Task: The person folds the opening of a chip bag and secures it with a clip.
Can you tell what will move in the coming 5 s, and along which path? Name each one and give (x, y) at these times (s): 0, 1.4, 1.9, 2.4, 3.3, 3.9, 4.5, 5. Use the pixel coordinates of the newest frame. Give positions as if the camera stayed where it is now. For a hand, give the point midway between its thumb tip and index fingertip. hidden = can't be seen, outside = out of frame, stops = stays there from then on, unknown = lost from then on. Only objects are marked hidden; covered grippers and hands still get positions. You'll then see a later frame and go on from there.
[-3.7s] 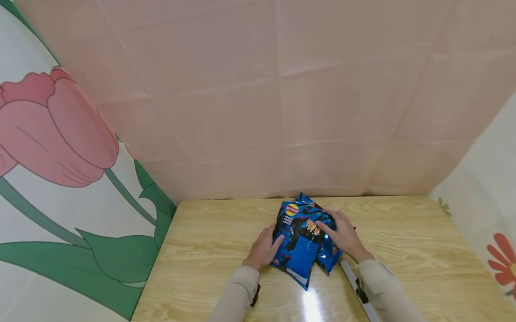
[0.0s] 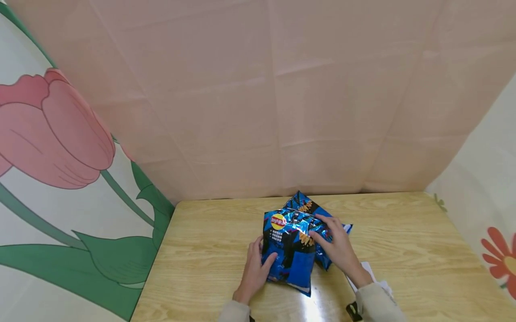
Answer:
blue Lay's chip bag: (291, 250) (292, 256) (292, 256) (291, 258) (289, 259) (288, 260) (287, 262) (288, 266)
left hand: (278, 242) (280, 255) (281, 258) (282, 263) (283, 267) (283, 270) (285, 276) (281, 281)
right hand: (322, 223) (318, 225) (318, 225) (316, 227) (314, 251) (312, 256) (305, 261) (305, 262)

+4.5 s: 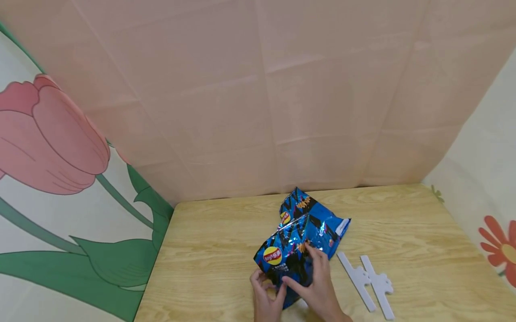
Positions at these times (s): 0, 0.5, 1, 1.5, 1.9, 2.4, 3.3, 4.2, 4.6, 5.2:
blue Lay's chip bag: (286, 259) (287, 263) (287, 264) (288, 266) (289, 266) (289, 266) (294, 267) (297, 272) stops
left hand: (284, 273) (281, 278) (280, 276) (280, 271) (283, 274) (289, 278) (302, 281) (295, 265) (287, 260) (281, 259)
right hand: (304, 258) (304, 259) (306, 262) (304, 270) (296, 280) (296, 281) (310, 277) (315, 275) (315, 276) (324, 272)

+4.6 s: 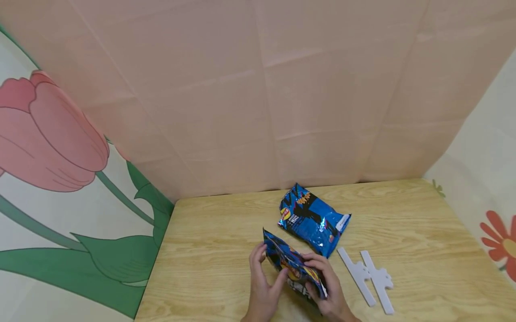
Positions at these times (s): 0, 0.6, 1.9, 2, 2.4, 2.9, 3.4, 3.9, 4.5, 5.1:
blue Lay's chip bag: (296, 268) (296, 271) (296, 277) (296, 278) (295, 280) (294, 280) (293, 282) stops
left hand: (287, 256) (281, 255) (274, 251) (274, 250) (274, 247) (282, 249) (281, 252) (286, 249) (296, 250) (300, 250)
right hand: (315, 272) (323, 268) (323, 261) (323, 262) (321, 260) (319, 260) (319, 261) (314, 258) stops

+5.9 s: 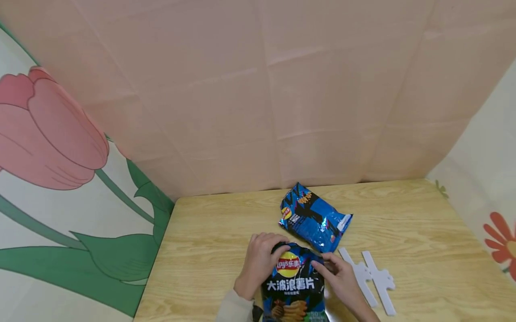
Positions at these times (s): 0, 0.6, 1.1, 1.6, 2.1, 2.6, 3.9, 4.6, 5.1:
left hand: (300, 244) (300, 242) (297, 244) (296, 247) (302, 247) (300, 244) (299, 251) (311, 253) (309, 253)

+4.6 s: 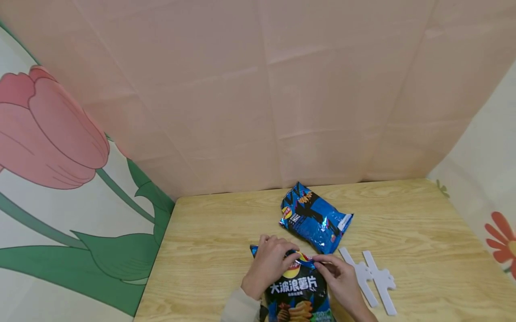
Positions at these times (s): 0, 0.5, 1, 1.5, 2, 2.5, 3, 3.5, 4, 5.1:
right hand: (324, 261) (325, 260) (325, 260) (334, 259) (345, 260) (354, 262) (359, 265) (367, 265) (372, 267) (371, 268)

